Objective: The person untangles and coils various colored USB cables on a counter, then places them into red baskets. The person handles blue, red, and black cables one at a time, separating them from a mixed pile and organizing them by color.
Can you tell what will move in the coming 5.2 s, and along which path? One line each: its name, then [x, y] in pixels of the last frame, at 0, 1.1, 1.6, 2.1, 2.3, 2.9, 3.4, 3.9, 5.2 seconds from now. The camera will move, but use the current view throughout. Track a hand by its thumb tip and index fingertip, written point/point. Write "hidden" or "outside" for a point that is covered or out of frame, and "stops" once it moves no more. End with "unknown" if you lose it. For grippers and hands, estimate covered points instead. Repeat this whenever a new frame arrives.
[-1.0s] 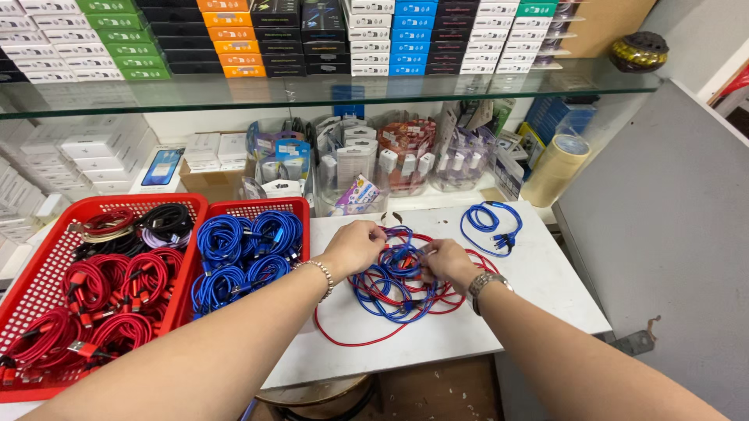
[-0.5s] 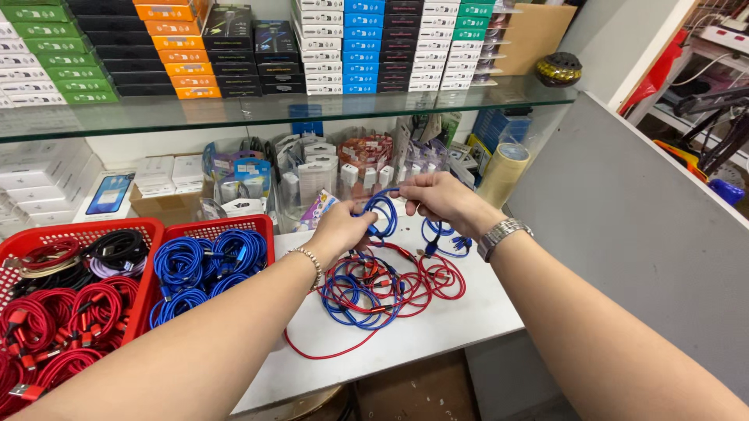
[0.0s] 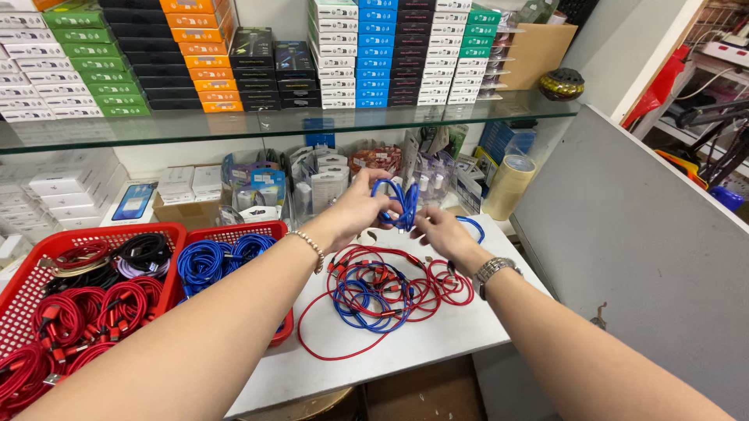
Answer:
blue multi-head USB cable: [399, 205] [390, 215] [405, 237] [395, 250] [397, 247] [378, 242] [409, 223] [434, 219] [409, 202]
left hand: [388, 203]/[388, 178] [384, 184]/[374, 164] [361, 230]/[341, 232] [396, 235]/[395, 240] [376, 220]/[370, 226] [305, 186]/[308, 200] [391, 196]/[393, 212] [410, 211]/[419, 221] [404, 239]/[404, 253]
right hand: [417, 219]/[413, 226] [388, 235]/[387, 223] [422, 223]/[410, 215] [419, 231]/[415, 209] [441, 250]/[433, 238] [470, 312]/[478, 306] [412, 231]/[394, 239] [458, 239]/[463, 249] [423, 198]/[421, 206]

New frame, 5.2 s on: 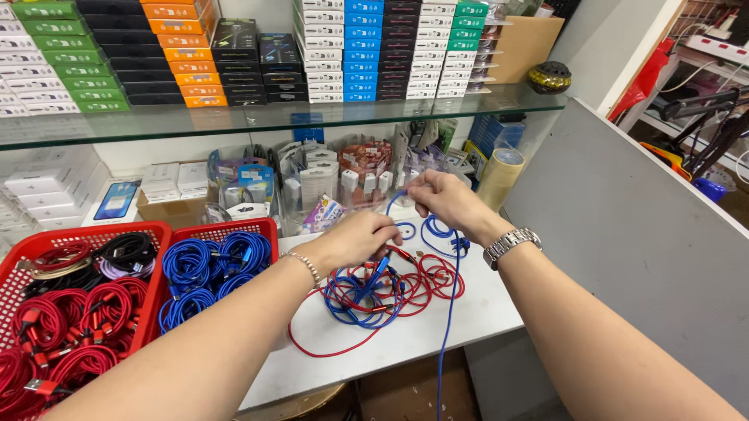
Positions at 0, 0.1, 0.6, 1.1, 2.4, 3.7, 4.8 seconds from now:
blue multi-head USB cable: [400, 195] [420, 217] [412, 226] [444, 199] [438, 154] [424, 190] [419, 180]
left hand: [396, 232]/[396, 246] [406, 221]/[408, 234] [365, 200]/[364, 196] [385, 224]/[382, 235] [379, 190]/[388, 210] [419, 142]/[437, 156] [413, 131]/[424, 138]
right hand: [414, 191]/[412, 198] [408, 199]/[405, 212] [455, 240]/[437, 250] [467, 197]/[455, 207] [478, 155]/[467, 159] [445, 193]/[441, 202] [409, 231]/[392, 236]

